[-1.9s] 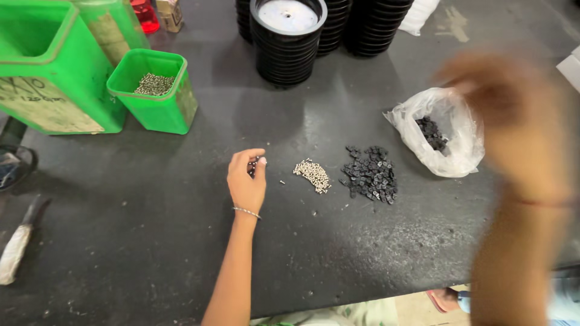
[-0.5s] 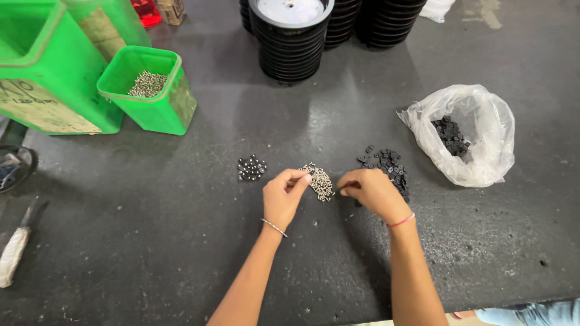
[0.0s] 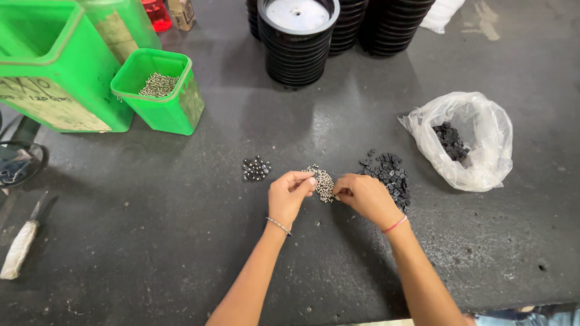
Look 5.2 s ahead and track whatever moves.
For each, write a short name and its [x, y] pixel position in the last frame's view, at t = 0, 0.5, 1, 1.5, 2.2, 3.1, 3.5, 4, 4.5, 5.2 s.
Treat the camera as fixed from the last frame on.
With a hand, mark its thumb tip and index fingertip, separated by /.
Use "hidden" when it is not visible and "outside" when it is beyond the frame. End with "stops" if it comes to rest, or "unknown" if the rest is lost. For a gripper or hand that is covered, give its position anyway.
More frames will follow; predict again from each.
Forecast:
small black plastic clip: [314, 177] [323, 180] [326, 183] [313, 177] [322, 183] [327, 183] [321, 180] [323, 182] stops
left hand: [313, 180]/[313, 176] [319, 186]/[320, 180] [323, 189]/[323, 184] [311, 180]/[310, 177] [321, 188]/[320, 182] [323, 190]/[322, 182] [318, 185]/[318, 179] [320, 188]/[320, 181] [322, 189]/[322, 184] [323, 191]/[322, 186]
right hand: [340, 196]/[337, 192] [330, 185]/[331, 181] [332, 185]/[329, 179] [334, 203]/[333, 195] [328, 188]/[330, 181] stops

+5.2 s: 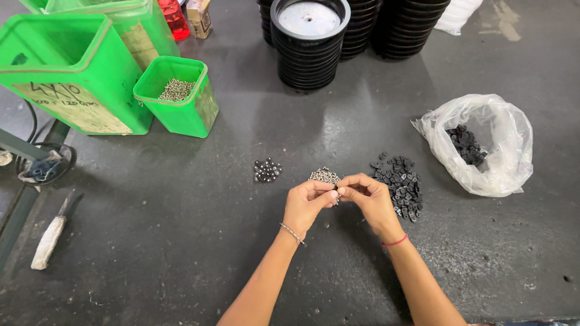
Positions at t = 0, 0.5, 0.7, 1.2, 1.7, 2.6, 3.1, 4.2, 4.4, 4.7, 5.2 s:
small black plastic clip: hidden hidden hidden hidden hidden hidden hidden hidden [357, 178] [335, 189] [318, 178]
left hand: [334, 193]/[334, 188] [332, 194]/[333, 188] [334, 196]/[334, 190] [337, 196]/[336, 190] [336, 197]/[336, 193] [337, 196]/[337, 191] [338, 197]/[336, 194] [322, 187]/[323, 177] [325, 183]/[327, 178] [329, 191]/[332, 185] [316, 181]/[318, 174]
right hand: [342, 190]/[340, 185] [342, 192]/[339, 183] [344, 192]/[341, 185] [344, 190]/[343, 187] [342, 191]/[344, 190] [343, 189]/[341, 186] [342, 189]/[344, 189] [366, 185]/[368, 178] [360, 183]/[359, 176] [340, 193]/[340, 184] [345, 193]/[345, 185]

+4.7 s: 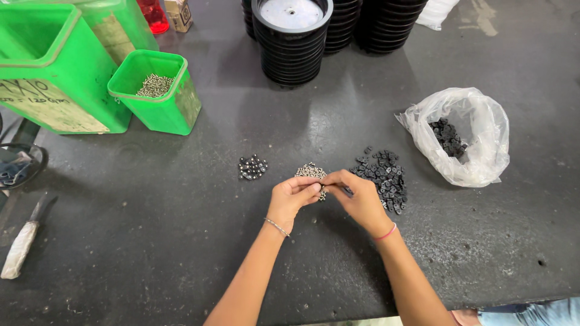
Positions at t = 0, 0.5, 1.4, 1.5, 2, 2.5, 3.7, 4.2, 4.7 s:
small black plastic clip: [322, 184] [305, 173] [318, 179] [318, 178] [320, 182] [324, 180] [307, 170] [314, 172] [300, 165]
left hand: [316, 186]/[319, 180] [303, 177]/[305, 170] [315, 183]/[315, 177] [316, 183]/[316, 177] [319, 186]/[318, 181] [322, 186]/[322, 178] [306, 176]/[308, 167] [312, 178]/[312, 171] [299, 170]/[297, 166]
right hand: [327, 187]/[326, 179] [332, 187]/[332, 179] [328, 181]/[329, 177] [326, 182]/[327, 177] [327, 183]/[328, 181] [331, 181]/[328, 176] [330, 178]/[329, 173] [334, 176]/[330, 173] [326, 195]/[325, 190]

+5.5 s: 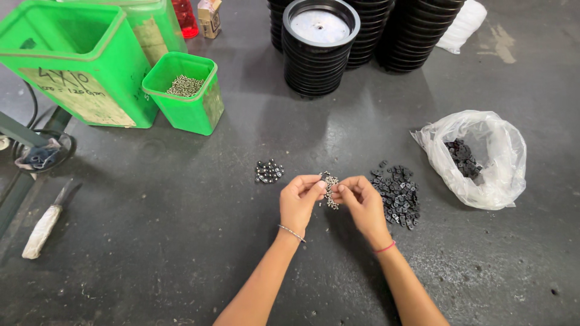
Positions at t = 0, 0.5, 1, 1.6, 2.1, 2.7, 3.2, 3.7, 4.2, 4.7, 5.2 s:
small black plastic clip: [323, 177] [326, 182] [329, 183] [335, 186] [338, 190] [265, 165] hidden hidden hidden hidden hidden
small black plastic clip: hidden hidden hidden hidden hidden hidden hidden hidden hidden [340, 200] [316, 178]
left hand: [322, 183]/[321, 179] [325, 186]/[324, 181] [328, 188]/[327, 182] [334, 192]/[333, 186] [335, 195]/[335, 189] [267, 169]/[264, 162] [305, 179]/[304, 173] [311, 181]/[310, 175] [319, 188]/[320, 182] [336, 203]/[335, 194] [314, 180]/[313, 179]
right hand: [342, 186]/[340, 185] [346, 188]/[342, 183] [344, 189]/[341, 183] [341, 190]/[340, 185] [343, 192]/[341, 186] [374, 185]/[375, 179] [366, 207]/[364, 199] [367, 196]/[364, 186] [364, 202]/[364, 195] [346, 205]/[346, 199] [335, 218]/[332, 206]

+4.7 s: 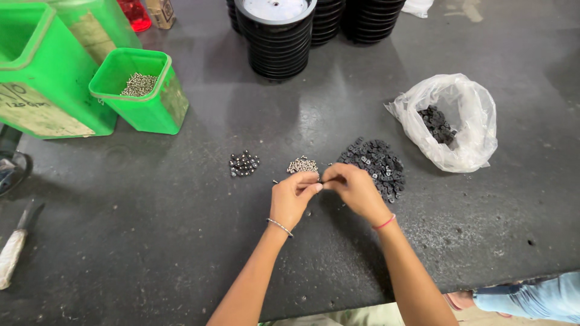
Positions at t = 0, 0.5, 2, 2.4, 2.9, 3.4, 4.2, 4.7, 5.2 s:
small black plastic clip: [321, 181] [293, 163] [299, 165] [300, 166] [312, 172] [316, 175] [297, 161] [299, 164] [302, 165]
left hand: [317, 185]/[315, 176] [291, 165]/[291, 164] [297, 168]/[298, 163] [298, 171]/[299, 165] [309, 175]/[309, 170] [313, 179]/[313, 173] [294, 167]/[296, 162] [299, 170]/[301, 161] [301, 171]/[302, 165]
right hand: [328, 185]/[327, 179] [318, 200]/[313, 189] [331, 181]/[329, 174] [330, 181]/[328, 177] [320, 175]/[322, 170] [322, 176]/[322, 171] [333, 174]/[332, 166] [327, 172]/[326, 166] [330, 171]/[331, 168]

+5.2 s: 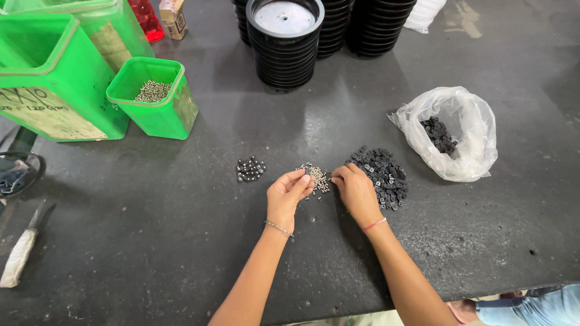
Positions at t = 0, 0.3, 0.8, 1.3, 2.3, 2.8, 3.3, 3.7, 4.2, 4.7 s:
small black plastic clip: [306, 172] [314, 176] [318, 179] [312, 175] hidden hidden hidden hidden hidden hidden
small black plastic clip: hidden hidden hidden hidden [322, 186] [315, 178] [315, 177] [318, 179] [308, 172] [311, 174]
left hand: [305, 178]/[306, 172] [312, 181]/[311, 175] [318, 184]/[317, 179] [309, 180]/[308, 174] [320, 187]/[317, 180] [313, 182]/[312, 176] [312, 181]/[311, 175] [313, 184]/[314, 178] [307, 177]/[307, 171] [311, 180]/[309, 173]
right hand: [334, 178]/[335, 176] [327, 178]/[329, 174] [324, 180]/[327, 178] [332, 176]/[330, 169] [328, 186]/[325, 180] [337, 176]/[336, 171] [320, 183]/[322, 177] [323, 182]/[322, 174] [342, 177]/[341, 169] [330, 180]/[330, 175]

